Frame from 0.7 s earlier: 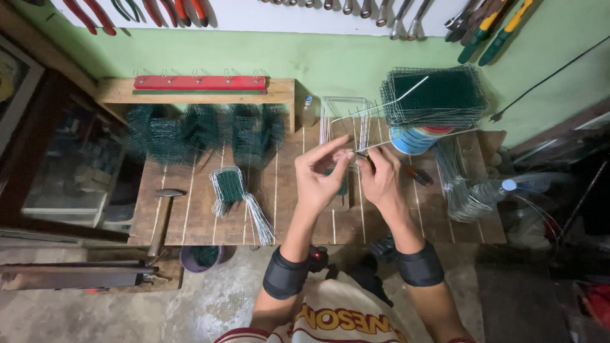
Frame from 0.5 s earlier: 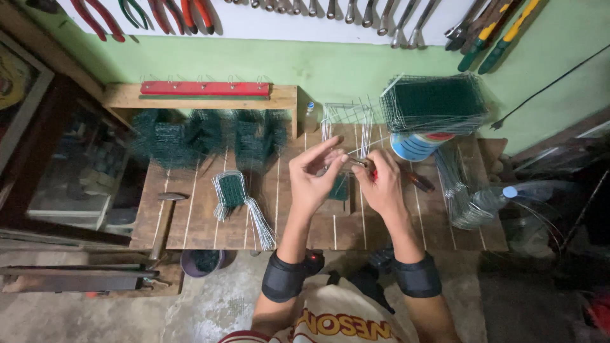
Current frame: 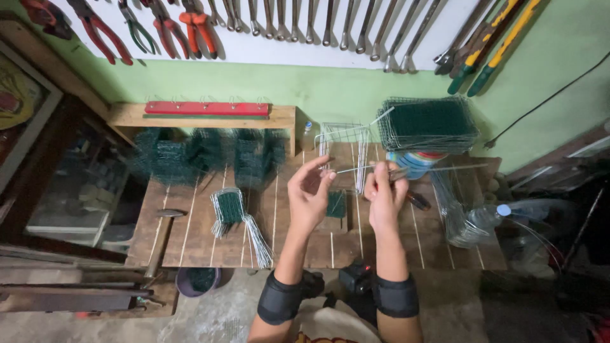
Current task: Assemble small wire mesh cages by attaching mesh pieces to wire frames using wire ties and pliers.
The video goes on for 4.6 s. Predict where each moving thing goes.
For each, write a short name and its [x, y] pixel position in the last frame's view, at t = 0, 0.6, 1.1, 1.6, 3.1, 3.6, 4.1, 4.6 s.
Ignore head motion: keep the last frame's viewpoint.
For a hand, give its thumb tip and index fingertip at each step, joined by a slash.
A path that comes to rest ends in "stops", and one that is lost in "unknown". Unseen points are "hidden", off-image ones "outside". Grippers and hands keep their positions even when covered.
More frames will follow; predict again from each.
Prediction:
bent silver wire frame: [355, 169] [353, 172] [350, 175] [342, 167] [352, 164] [350, 170] [351, 178] [353, 180]
red-handled pliers: [389, 175] [376, 187] [373, 190] [363, 182] hidden hidden [364, 172] [363, 171]
left hand: [333, 175]/[328, 159] [344, 180]/[339, 158] [339, 175]/[333, 161] [331, 174]/[326, 156] [335, 181]/[338, 170] [333, 184]/[338, 172] [340, 186]/[337, 165] [343, 186]/[339, 165]
right hand: [381, 164]/[374, 168] [374, 172]/[364, 174] [364, 177]/[357, 183] [353, 182]/[349, 177] [350, 181]/[341, 187] [346, 183]/[338, 196] [345, 185]/[356, 167] [349, 182]/[357, 172]

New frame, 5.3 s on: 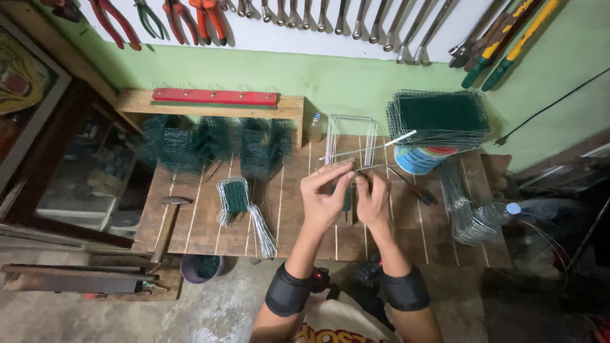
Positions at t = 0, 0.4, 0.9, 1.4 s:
right hand: [359, 176]/[359, 174] [360, 176]/[373, 175] [361, 181]/[375, 164] [358, 171]/[368, 171]

